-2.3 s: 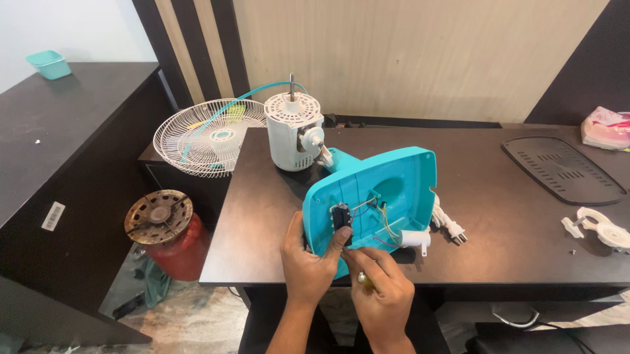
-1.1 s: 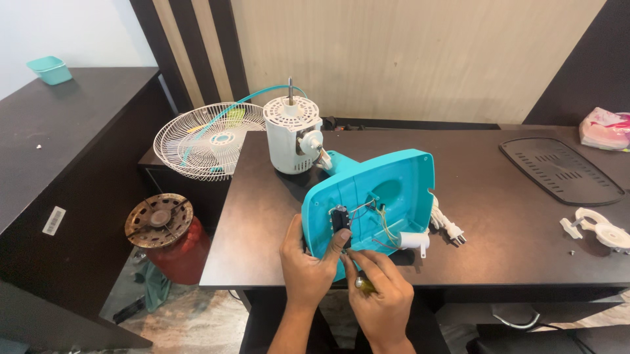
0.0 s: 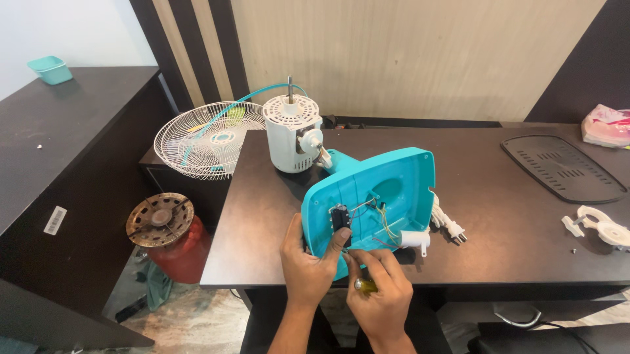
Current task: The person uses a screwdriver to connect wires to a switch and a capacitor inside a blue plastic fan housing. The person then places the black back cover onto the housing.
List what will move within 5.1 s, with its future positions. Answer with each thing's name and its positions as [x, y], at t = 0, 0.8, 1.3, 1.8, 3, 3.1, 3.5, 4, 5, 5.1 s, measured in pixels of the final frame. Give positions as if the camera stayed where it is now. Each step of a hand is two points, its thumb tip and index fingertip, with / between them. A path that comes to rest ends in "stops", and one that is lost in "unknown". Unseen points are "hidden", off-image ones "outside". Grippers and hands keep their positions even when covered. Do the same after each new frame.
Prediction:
yellow screwdriver: [364, 285] [367, 285] [366, 280] [365, 279] [366, 279] [364, 277] [364, 276] [394, 276] [384, 272] [385, 273]
right hand: [348, 259]/[355, 249] [348, 260]/[355, 252] [344, 259]/[356, 249] [345, 257]/[355, 250] [346, 256]/[354, 250] [345, 254]/[354, 249] [346, 255]/[354, 249] [406, 278]/[417, 266] [391, 280]/[399, 270] [395, 280]/[403, 270]

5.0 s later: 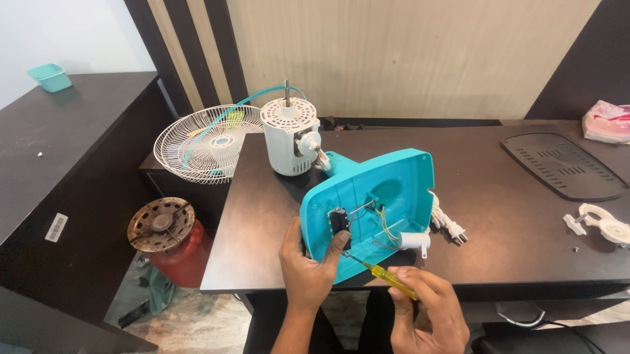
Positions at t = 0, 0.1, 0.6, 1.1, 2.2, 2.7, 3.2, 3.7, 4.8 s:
yellow screwdriver: [384, 274] [385, 275] [383, 278] [380, 279] [379, 283] [381, 280] [378, 283] [376, 284] [380, 280]
right hand: [392, 282]/[399, 272] [395, 282]/[403, 272] [390, 283]/[396, 274] [387, 289]/[401, 279] [389, 308]/[391, 284] [393, 300]/[399, 281] [383, 303]/[392, 289] [385, 303]/[384, 292] [395, 290]/[397, 278]

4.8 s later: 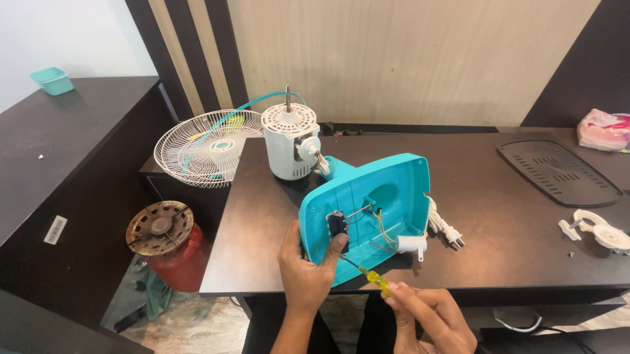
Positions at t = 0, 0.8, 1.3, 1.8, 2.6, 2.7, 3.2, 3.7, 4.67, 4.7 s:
yellow screwdriver: [379, 282] [379, 289] [377, 284] [370, 282] [370, 278] [372, 282] [349, 266] [357, 272] [370, 283] [371, 283]
left hand: [347, 234]/[329, 227] [345, 233]/[327, 228] [345, 233]/[327, 224] [346, 234]/[331, 216] [346, 247]/[334, 227] stops
right hand: [394, 292]/[395, 280] [377, 301]/[388, 285] [375, 300]/[387, 281] [371, 306]/[375, 274] [364, 290]/[370, 273] [362, 285]/[370, 285] [355, 291]/[353, 269] [360, 292]/[360, 273] [358, 291]/[365, 273] [359, 290]/[367, 273]

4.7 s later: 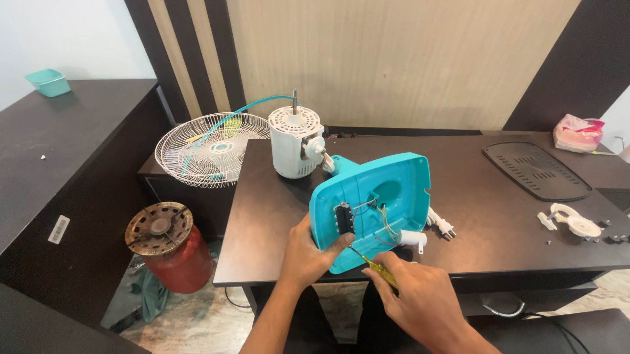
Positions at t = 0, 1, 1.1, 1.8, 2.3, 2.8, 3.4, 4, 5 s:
yellow screwdriver: [378, 268] [374, 269] [376, 269] [370, 260] [378, 267] [371, 263] [378, 265] [365, 254] [377, 265]
right hand: [367, 275]/[375, 259] [367, 277]/[373, 264] [366, 272]/[374, 261] [365, 268]/[373, 261] [366, 268]/[377, 257] [370, 267]/[375, 272] [367, 260]/[371, 271] [368, 255]/[372, 265] [364, 270]/[368, 251]

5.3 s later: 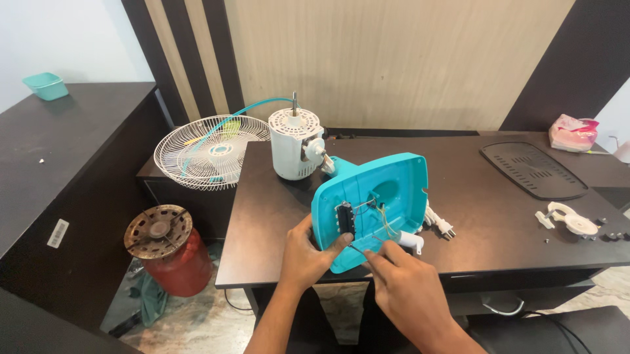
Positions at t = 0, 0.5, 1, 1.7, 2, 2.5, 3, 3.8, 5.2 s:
yellow screwdriver: [364, 254] [370, 260] [381, 265] [380, 264] [363, 254] [366, 258] [361, 254] [362, 254] [438, 259]
right hand: [369, 269]/[364, 255] [364, 265]/[366, 255] [365, 255]/[368, 257] [363, 256]/[366, 254] [367, 251]/[369, 261] [360, 263]/[362, 255] [362, 257]/[370, 265] [361, 266]/[361, 258] [413, 267]/[425, 245]

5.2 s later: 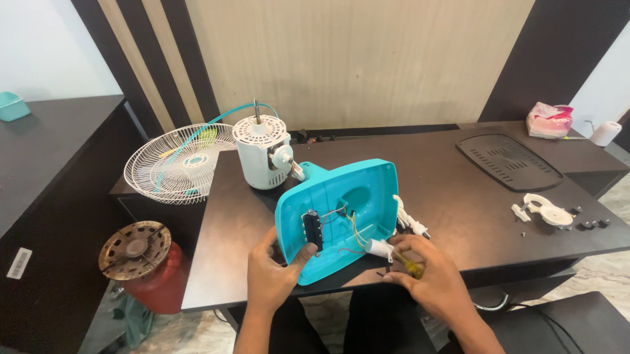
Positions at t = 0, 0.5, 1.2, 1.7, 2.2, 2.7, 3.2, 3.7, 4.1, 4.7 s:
yellow screwdriver: [409, 265] [419, 244] [412, 230] [405, 224] [397, 223] [406, 215] [406, 214] [403, 247] [430, 233] [440, 207]
white cylindrical capacitor: [381, 249] [390, 242] [393, 202] [390, 200] [376, 193] [387, 193] [384, 194] [383, 232] [385, 243] [385, 243]
left hand: [316, 245]/[304, 229] [313, 242]/[302, 233] [314, 244]/[300, 232] [311, 244]/[298, 232] [314, 244]/[300, 235] [315, 244]/[302, 234] [315, 244]/[302, 230] [309, 241]/[297, 231] [312, 242]/[298, 234] [307, 242]/[273, 226]
right hand: [386, 275]/[397, 251] [398, 241]/[398, 237] [388, 212]/[397, 205] [388, 211]/[390, 199] [382, 213]/[375, 192] [387, 205]/[391, 189] [388, 207]/[386, 189] [380, 253]/[387, 219] [411, 230]/[426, 212] [426, 201]/[413, 216]

